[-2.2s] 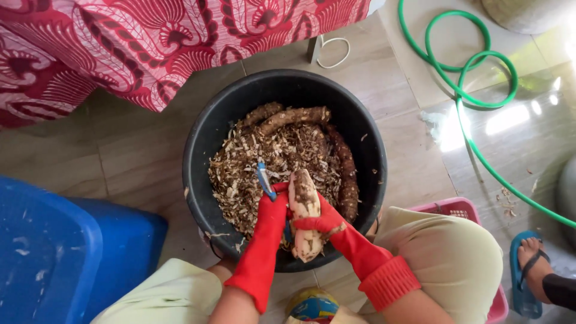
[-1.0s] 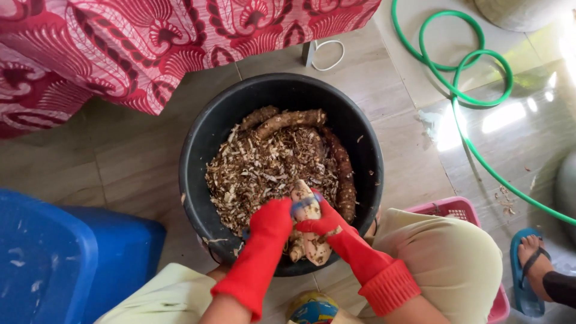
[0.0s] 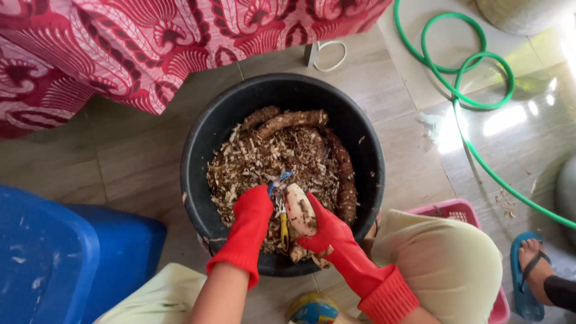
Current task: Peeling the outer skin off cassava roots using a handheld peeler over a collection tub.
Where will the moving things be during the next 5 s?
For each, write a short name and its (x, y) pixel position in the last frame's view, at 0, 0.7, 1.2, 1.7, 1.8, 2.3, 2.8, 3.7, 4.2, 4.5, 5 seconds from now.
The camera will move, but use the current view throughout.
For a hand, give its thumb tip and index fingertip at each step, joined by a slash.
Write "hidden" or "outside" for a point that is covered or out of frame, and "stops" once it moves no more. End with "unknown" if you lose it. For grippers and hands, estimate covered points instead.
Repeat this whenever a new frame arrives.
short thick peeled cassava root: (304, 219) (303, 223) (305, 225) (312, 219) (314, 218) (317, 215) (309, 214) (306, 217) (315, 188) (395, 149) (452, 218)
long curved cassava root: (297, 248) (297, 248) (297, 248) (297, 248) (297, 248) (297, 248) (297, 248) (297, 248) (297, 248) (297, 248) (322, 206)
blue peeler: (275, 183) (278, 190) (267, 187) (287, 202) (272, 183) (254, 181) (298, 211) (287, 200) (259, 180) (288, 215) (296, 223)
left hand: (264, 205)/(266, 203) (274, 206)/(277, 200) (264, 199)/(263, 196) (276, 213)/(279, 211) (264, 201)/(266, 192) (264, 193)/(267, 183) (278, 214)/(278, 204) (275, 217)/(276, 199) (257, 189)/(253, 180) (297, 231)/(283, 231) (311, 241)/(305, 243)
right hand: (295, 244)/(308, 190) (295, 235)/(308, 193) (298, 228)/(306, 191) (323, 217)/(301, 211) (324, 215)/(302, 212) (336, 206)/(297, 214) (316, 205)/(302, 202) (292, 242)/(308, 192) (309, 214)/(311, 160) (391, 169)/(390, 121) (440, 212)/(439, 214)

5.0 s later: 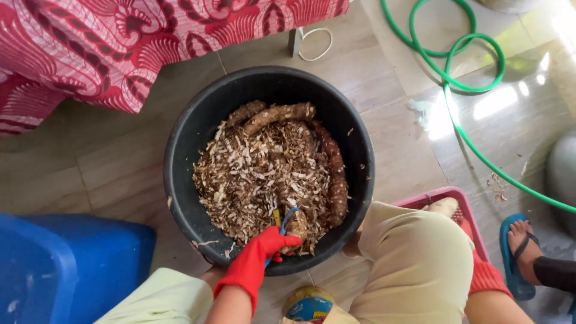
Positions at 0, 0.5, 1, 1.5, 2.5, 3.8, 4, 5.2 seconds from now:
long curved cassava root: (294, 225) outside (264, 255) (217, 226) (258, 180) (233, 177) (229, 173) (285, 170)
blue peeler: (285, 223) (294, 229) (280, 193) (252, 163) (296, 198) (297, 201) (250, 176) (226, 194)
left hand: (302, 241)/(296, 242) (308, 221)/(325, 243) (277, 210)/(277, 203) (241, 179)/(243, 179) (292, 207)/(282, 208) (292, 213)/(284, 213) (251, 187)/(252, 195) (287, 221)/(275, 216)
right hand: (431, 203)/(430, 206) (352, 165)/(349, 143) (318, 197)/(304, 206) (301, 215)/(301, 196) (318, 201)/(303, 206) (293, 218)/(310, 189) (295, 224)/(309, 190) (338, 191)/(319, 196)

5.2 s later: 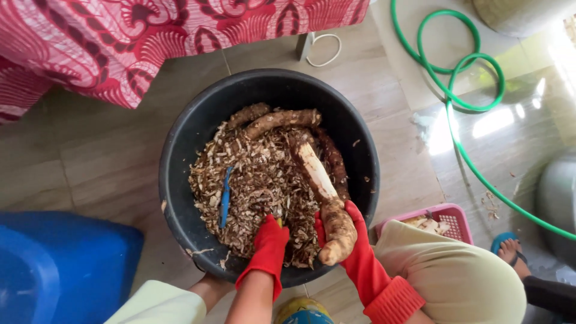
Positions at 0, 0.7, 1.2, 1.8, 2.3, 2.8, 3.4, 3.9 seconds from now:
long curved cassava root: (328, 195) (334, 186) (326, 207) (307, 213) (310, 213) (291, 204) stops
blue peeler: (225, 197) (225, 197) (227, 196) (228, 184) (280, 177) (279, 195) (245, 167) (243, 168)
yellow-handled peeler: (279, 222) (263, 220) (248, 220) stops
left hand: (286, 228)/(273, 222) (269, 215)/(267, 218) (244, 215)/(235, 210) (228, 203)/(227, 199) (278, 193)/(275, 203) (273, 213)/(267, 211) (248, 185)/(243, 189) (244, 178)/(240, 182)
right hand: (345, 203)/(324, 206) (347, 194)/(320, 192) (316, 211)/(325, 192) (296, 212)/(306, 198) (297, 219)/(311, 197) (282, 215)/(292, 192) (275, 219)/(293, 190) (274, 220)/(292, 190)

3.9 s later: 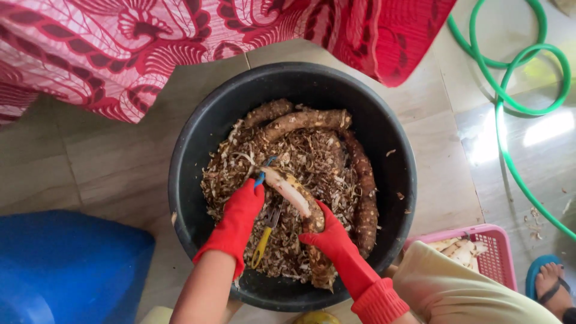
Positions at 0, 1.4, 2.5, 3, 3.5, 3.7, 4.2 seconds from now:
long curved cassava root: (311, 219) (300, 220) (298, 220) (297, 219) (292, 222) stops
blue peeler: (262, 176) (276, 196) (294, 215) (286, 214) (277, 203) (272, 197) (277, 210)
left hand: (261, 184)/(257, 186) (270, 211)/(260, 216) (283, 226)/(270, 230) (277, 223)/(266, 231) (269, 211)/(258, 222) (262, 205)/(253, 218) (267, 226)/(257, 232)
right hand: (295, 240)/(316, 203) (303, 248)/(302, 206) (303, 248)/(303, 217) (302, 248)/(303, 213) (297, 254)/(303, 216) stops

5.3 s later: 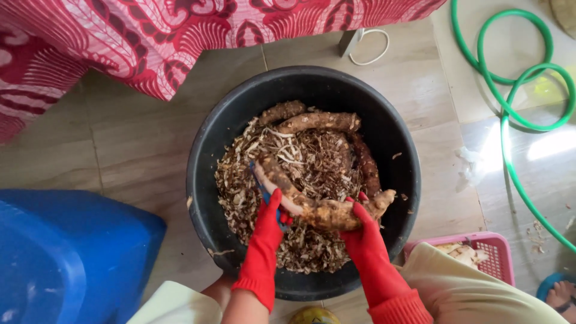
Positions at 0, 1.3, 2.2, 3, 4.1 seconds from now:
long curved cassava root: (317, 212) (329, 201) (325, 204) (320, 202) (307, 202)
blue peeler: (265, 191) (307, 195) (270, 171) (272, 177) (270, 170)
left hand: (277, 191)/(282, 202) (305, 207)/(294, 211) (272, 180)/(261, 184) (267, 182)/(259, 182) (268, 174)/(259, 183)
right hand: (356, 207)/(361, 193) (356, 186)/(367, 188) (347, 193)/(359, 184) (335, 197)/(345, 189) (292, 245)/(299, 233)

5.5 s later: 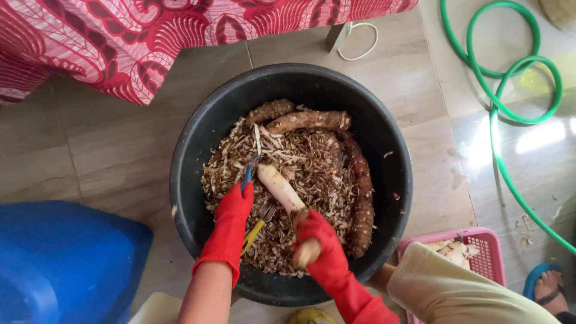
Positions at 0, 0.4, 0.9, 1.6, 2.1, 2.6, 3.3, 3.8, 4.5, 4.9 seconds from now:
long curved cassava root: (297, 212) (350, 219) (316, 223) (313, 225) (312, 222) (313, 223) (312, 224) (313, 224) (305, 230) (301, 229)
blue peeler: (248, 175) (318, 227) (312, 187) (260, 193) (260, 192) (276, 195) (260, 191) (270, 186) (265, 192) (273, 201)
left hand: (249, 183)/(242, 194) (330, 271)/(324, 207) (319, 218)/(308, 213) (259, 207)/(252, 212) (259, 207)/(253, 214) (278, 209)/(272, 217) (256, 201)/(250, 207) (268, 193)/(260, 198) (258, 203)/(250, 214) (269, 212)/(258, 219)
right hand: (294, 247)/(297, 236) (330, 209)/(349, 179) (302, 265)/(320, 231) (308, 243)/(316, 220) (305, 239)/(315, 221) (307, 234)/(312, 222) (305, 242)/(319, 222) (306, 243)/(320, 217) (299, 256)/(309, 216) (298, 259)/(308, 217)

